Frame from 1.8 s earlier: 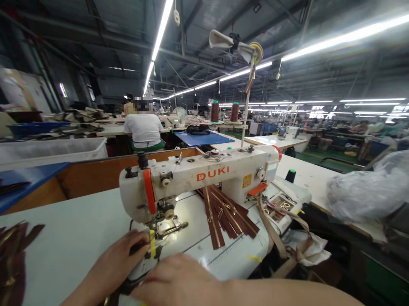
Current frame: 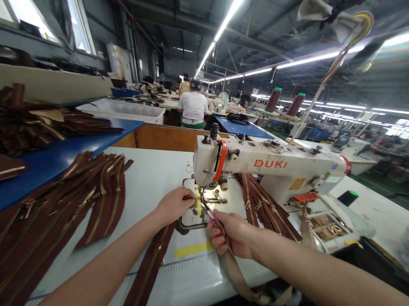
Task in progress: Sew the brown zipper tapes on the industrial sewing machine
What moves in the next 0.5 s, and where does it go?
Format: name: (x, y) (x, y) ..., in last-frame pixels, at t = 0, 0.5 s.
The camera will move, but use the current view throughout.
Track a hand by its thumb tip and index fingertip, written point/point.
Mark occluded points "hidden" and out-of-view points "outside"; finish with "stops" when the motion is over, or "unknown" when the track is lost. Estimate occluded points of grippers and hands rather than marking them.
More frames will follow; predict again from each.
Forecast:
brown zipper tape: (154, 257) (157, 249)

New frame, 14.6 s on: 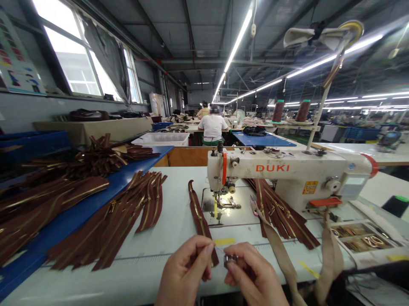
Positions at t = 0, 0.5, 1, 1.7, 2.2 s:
round metal bobbin case: (230, 259) (223, 268) (230, 259) (236, 232) (236, 232)
left hand: (214, 248)/(217, 257) (212, 242)/(209, 248) (202, 237)/(203, 243) (206, 227)/(207, 229) (203, 227)/(205, 230)
right hand: (230, 263)/(223, 257) (228, 264)/(220, 260) (235, 251)/(228, 253) (247, 207)/(247, 212) (245, 206)/(249, 201)

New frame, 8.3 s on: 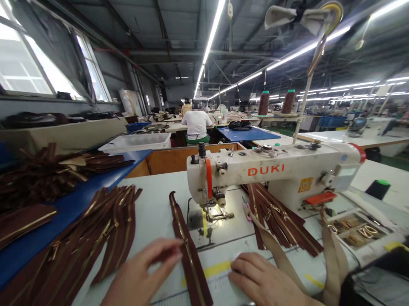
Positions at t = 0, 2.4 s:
left hand: (183, 242)/(187, 234) outside
right hand: outside/(229, 279) (210, 212)/(207, 214)

